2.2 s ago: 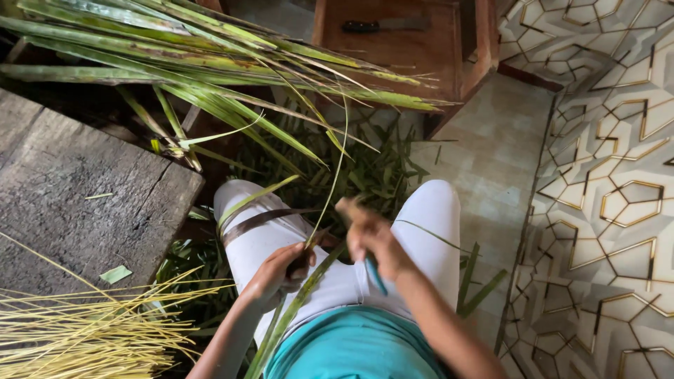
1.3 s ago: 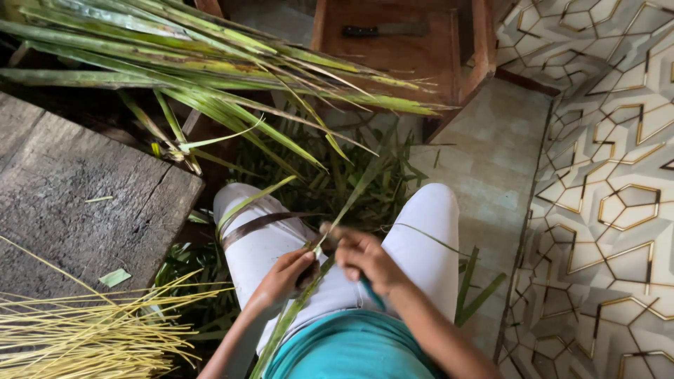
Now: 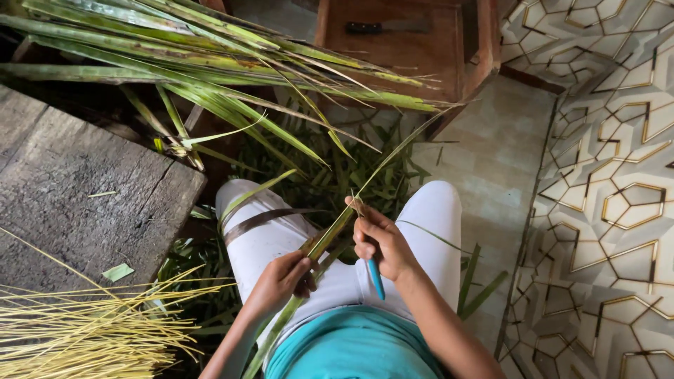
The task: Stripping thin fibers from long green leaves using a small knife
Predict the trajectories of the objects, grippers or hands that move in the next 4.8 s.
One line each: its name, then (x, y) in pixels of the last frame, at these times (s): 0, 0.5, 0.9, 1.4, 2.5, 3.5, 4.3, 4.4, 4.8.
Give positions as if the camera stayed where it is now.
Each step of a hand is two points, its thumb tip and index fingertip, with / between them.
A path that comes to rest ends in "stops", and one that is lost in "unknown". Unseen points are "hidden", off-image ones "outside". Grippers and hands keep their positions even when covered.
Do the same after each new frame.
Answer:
small knife with blue handle: (369, 255) (346, 276) (354, 271) (362, 253) (357, 264) (367, 249) (373, 249) (378, 238) (355, 269)
long green leaf with thin midrib: (332, 232) (340, 234) (338, 232) (325, 243) (324, 241) (322, 245) (320, 248) (323, 240) (321, 239)
left hand: (307, 259)/(314, 274) (317, 250)/(319, 262) (313, 254)/(319, 266) (304, 263)/(309, 278) (308, 253)/(317, 268) (302, 265)/(309, 281) (298, 269)/(304, 284) (297, 267)/(303, 280) (303, 256)/(305, 274)
right hand: (361, 222)/(348, 202) (325, 260)/(325, 259) (337, 252)/(325, 237) (355, 222)/(346, 205) (343, 242)/(331, 220) (357, 225)/(346, 206) (364, 222)/(353, 204) (373, 211)/(363, 189) (341, 247)/(326, 225)

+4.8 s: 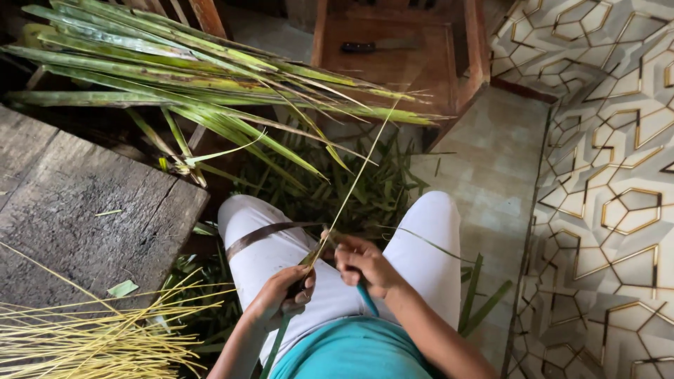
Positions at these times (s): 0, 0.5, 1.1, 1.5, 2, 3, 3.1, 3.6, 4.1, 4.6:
small knife with blue handle: (355, 278) (366, 278) (353, 291) (348, 286) (359, 278) (368, 236) (371, 234) (361, 263) (361, 271) (378, 243)
long green leaf with thin midrib: (320, 248) (315, 247) (335, 240) (339, 240) (340, 238) (320, 246) (314, 243) (328, 238) (317, 237) (328, 243)
left hand: (303, 266)/(305, 284) (305, 261)/(311, 274) (318, 259)/(324, 258) (318, 254)/(321, 268) (322, 254)/(326, 269) (300, 276)/(304, 281) (300, 270)/(301, 272) (315, 260)/(318, 253) (307, 263)/(306, 241) (324, 281)/(315, 248)
right hand: (340, 256)/(325, 234) (347, 248)/(332, 222) (331, 264)/(328, 255) (327, 265)/(330, 269) (339, 252)/(340, 254) (360, 209)/(349, 194) (365, 207)/(359, 192) (349, 236)/(339, 217) (344, 243)/(333, 221) (370, 212)/(364, 191)

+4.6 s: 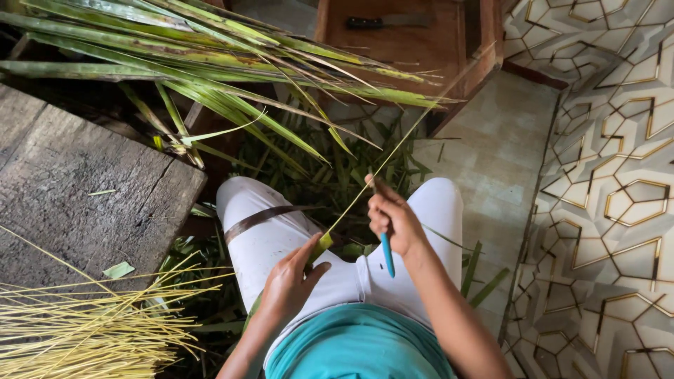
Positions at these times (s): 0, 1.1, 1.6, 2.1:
small knife with blue handle: (381, 232) (361, 274) (361, 272) (357, 276)
long green leaf with thin midrib: (331, 230) (333, 221) (340, 225) (344, 222)
left hand: (326, 268)/(318, 234) (313, 251)/(320, 241) (326, 249)/(329, 239) (322, 249)/(330, 246)
right hand: (375, 200)/(368, 178) (344, 247)/(332, 224) (343, 242)/(331, 226) (339, 258)/(324, 231)

